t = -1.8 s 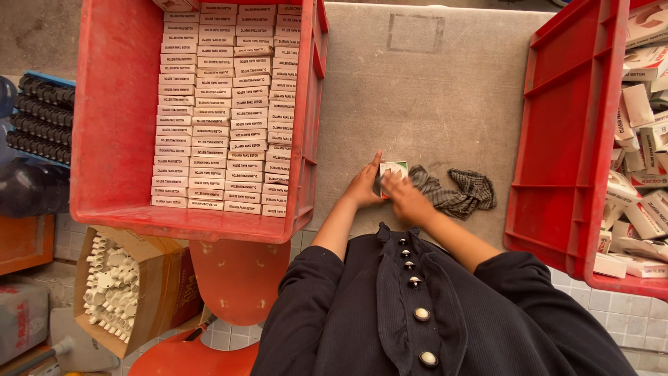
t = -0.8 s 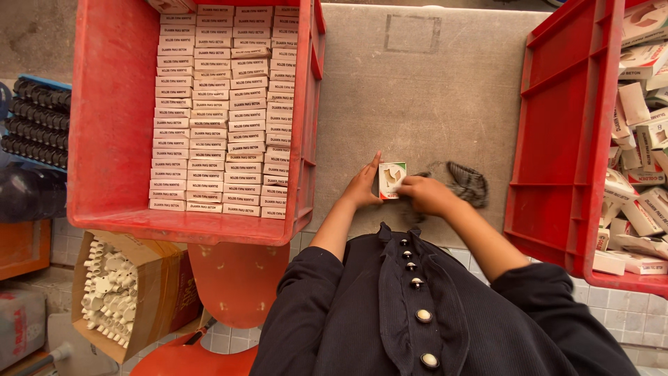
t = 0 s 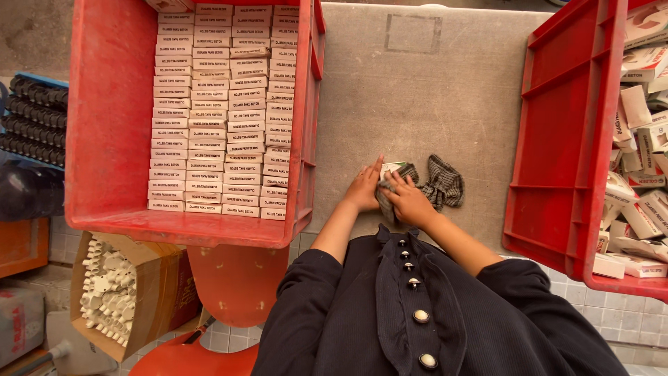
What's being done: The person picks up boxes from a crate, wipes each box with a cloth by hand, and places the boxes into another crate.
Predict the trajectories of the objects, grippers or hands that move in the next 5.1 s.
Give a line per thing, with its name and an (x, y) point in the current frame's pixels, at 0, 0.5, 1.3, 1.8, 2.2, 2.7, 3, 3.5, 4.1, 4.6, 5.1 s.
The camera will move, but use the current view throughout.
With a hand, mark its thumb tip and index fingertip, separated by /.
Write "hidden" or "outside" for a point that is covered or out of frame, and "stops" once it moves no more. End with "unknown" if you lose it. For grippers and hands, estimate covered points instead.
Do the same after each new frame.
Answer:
dark checked cloth: (430, 186) (432, 198) (460, 205) (445, 195) (443, 195) (443, 195) (447, 192) (449, 192) (442, 190) (445, 195) (449, 198)
left hand: (383, 202)/(380, 156) (396, 205)/(389, 153) (389, 198)/(387, 146) (389, 202)/(387, 151) (387, 203)/(386, 152) (384, 202)/(386, 152) (387, 204)/(387, 151) (388, 202)/(389, 147) stops
right hand: (397, 200)/(380, 188) (429, 206)/(419, 197) (456, 189)/(468, 179) (389, 211)/(385, 190) (390, 212)/(382, 190) (394, 214)/(382, 193) (393, 185)/(392, 162) (417, 175)/(414, 164) (387, 196)/(378, 176) (388, 200)/(377, 179) (386, 175)/(387, 159)

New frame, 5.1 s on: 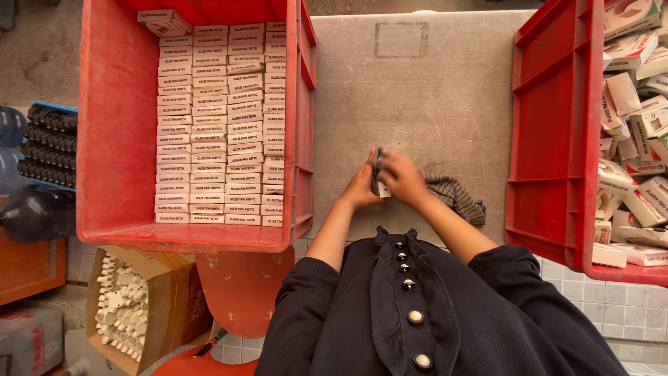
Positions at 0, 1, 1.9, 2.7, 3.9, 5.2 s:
small white printed carton: (382, 182) (391, 183) (392, 181) (395, 181) (187, 75) (164, 29)
dark checked cloth: (444, 195) (452, 192) (454, 194) (465, 193) (459, 187) (459, 187)
left hand: (385, 200)/(373, 147) (386, 204)/(385, 152) (385, 205)/(378, 152) (391, 209)/(378, 155) (199, 112)/(153, 79) (168, 38)/(148, 36)
right hand: (382, 177)/(382, 161) (388, 191)/(393, 167) (388, 197)/(391, 171) (427, 204)/(427, 180) (213, 91)/(224, 65) (176, 39)/(191, 30)

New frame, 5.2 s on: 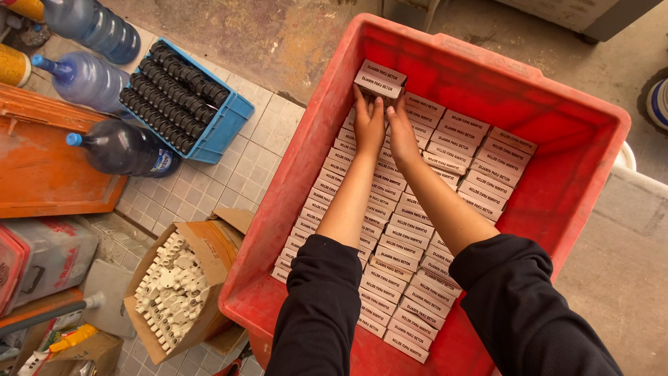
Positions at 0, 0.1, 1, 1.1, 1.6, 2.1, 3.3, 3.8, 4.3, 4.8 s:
small white printed carton: hidden hidden hidden hidden hidden hidden outside outside (544, 365) (552, 368)
left hand: (378, 99)/(354, 84) (381, 103)/(356, 81) (391, 112)/(363, 74) (388, 111)/(359, 76) (419, 137)/(380, 113) outside outside outside outside/(524, 336) outside/(556, 336)
right hand: (391, 109)/(403, 96) (387, 109)/(400, 88) (409, 89)/(405, 86) (418, 90)/(411, 90) (483, 135)/(463, 131) outside outside outside (558, 339)/(548, 323) outside/(599, 366)

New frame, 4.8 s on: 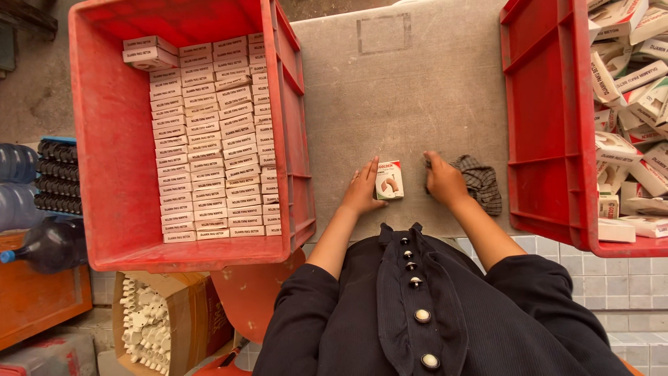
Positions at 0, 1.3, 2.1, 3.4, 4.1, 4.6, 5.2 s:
dark checked cloth: (470, 184) (456, 184) (457, 180) (450, 182) (449, 185) (449, 183) (454, 182)
right hand: (426, 173)/(420, 159) (383, 188)/(380, 162) (383, 196)/(376, 172) (382, 193)/(374, 170) (385, 193)/(377, 185) (398, 206)/(383, 190) (398, 192)/(385, 178)

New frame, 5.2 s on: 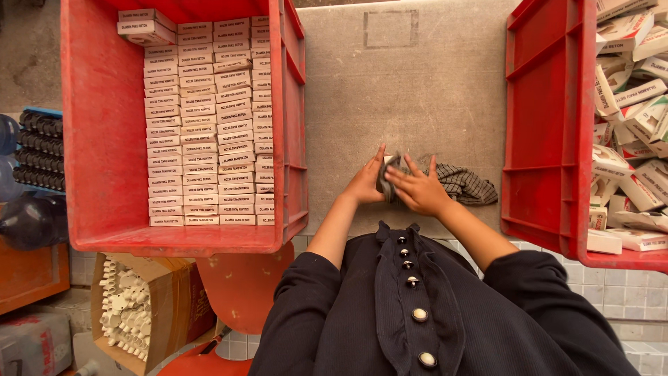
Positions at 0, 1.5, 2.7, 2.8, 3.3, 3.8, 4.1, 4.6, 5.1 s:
small white printed carton: (387, 174) (380, 181) (379, 182) (379, 184) (380, 180) stops
left hand: (389, 200)/(383, 146) (375, 207)/(369, 153) (375, 207)/(366, 155) (375, 206)/(366, 154) (375, 207)/(366, 152) (382, 202)/(366, 148) stops
right hand: (395, 190)/(383, 175) (387, 198)/(380, 182) (379, 196)/(369, 178) (370, 191)/(368, 166) (415, 179)/(402, 168) (378, 192)/(368, 172) (382, 201)/(371, 183) (384, 206)/(372, 187) (386, 209)/(373, 191)

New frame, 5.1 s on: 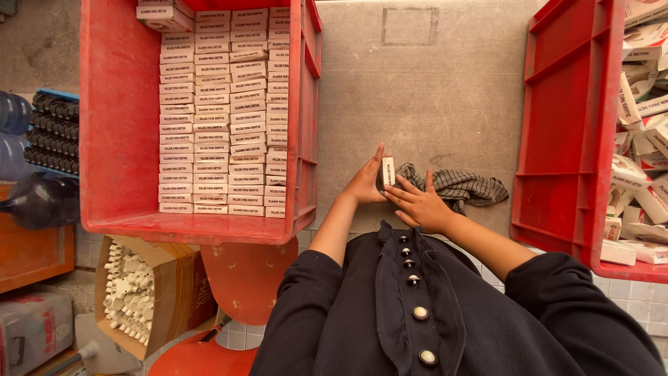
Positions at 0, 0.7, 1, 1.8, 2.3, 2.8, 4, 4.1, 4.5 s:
left hand: (390, 200)/(381, 144) (393, 200)/(387, 142) (391, 206)/(403, 148) (386, 204)/(383, 150) (385, 202)/(379, 150) (384, 202)/(380, 151) (393, 205)/(385, 145) (391, 205)/(383, 146) (390, 205)/(378, 147)
right hand: (394, 207)/(383, 189) (412, 197)/(399, 188) (443, 190)/(431, 181) (388, 194)/(384, 168) (385, 202)/(377, 178) (387, 205)/(376, 185) (413, 194)/(394, 185) (402, 200)/(382, 187) (399, 205)/(382, 190)

